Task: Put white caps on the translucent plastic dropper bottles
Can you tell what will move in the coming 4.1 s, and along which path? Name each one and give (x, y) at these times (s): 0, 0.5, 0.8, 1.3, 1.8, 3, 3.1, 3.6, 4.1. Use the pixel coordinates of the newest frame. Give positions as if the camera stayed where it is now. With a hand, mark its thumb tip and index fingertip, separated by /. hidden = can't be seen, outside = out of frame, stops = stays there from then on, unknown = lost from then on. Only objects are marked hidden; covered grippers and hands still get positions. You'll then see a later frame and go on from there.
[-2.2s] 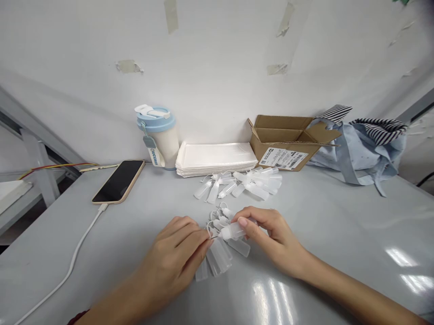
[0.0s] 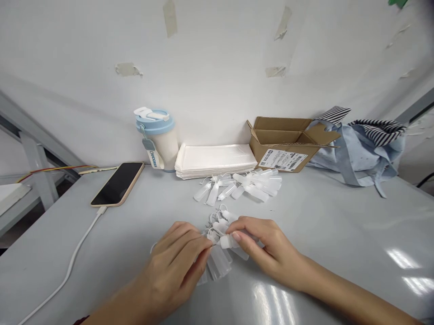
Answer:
translucent dropper bottle with white cap: hidden hidden hidden hidden hidden (243, 203) (238, 210) (231, 225) (232, 220)
left hand: (203, 249)/(215, 252) (203, 249)/(215, 253) (205, 244)/(215, 241) (201, 241)/(212, 243) (199, 229)/(211, 225) (199, 231)/(206, 218) (199, 229)/(203, 213) (195, 224)/(199, 214) (197, 227)/(200, 222)
right hand: (236, 234)/(226, 240) (232, 238)/(223, 243) (236, 233)/(225, 237) (233, 241)/(223, 237) (245, 205)/(234, 197) (243, 211)/(236, 195) (241, 217)/(232, 200) (239, 234)/(224, 219) (242, 228)/(229, 215)

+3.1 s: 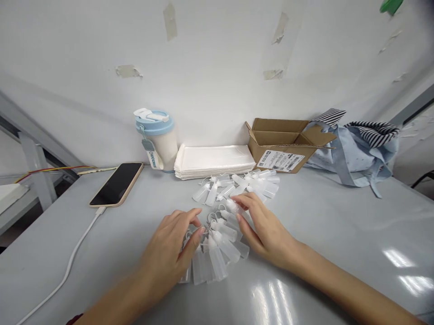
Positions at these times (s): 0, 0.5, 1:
translucent dropper bottle with white cap: (237, 209) (229, 224) (230, 220)
left hand: (198, 229)/(202, 213) (194, 224)/(198, 214) (196, 227)/(199, 221)
right hand: (239, 217)/(230, 200) (237, 233)/(223, 218) (240, 227)/(227, 214)

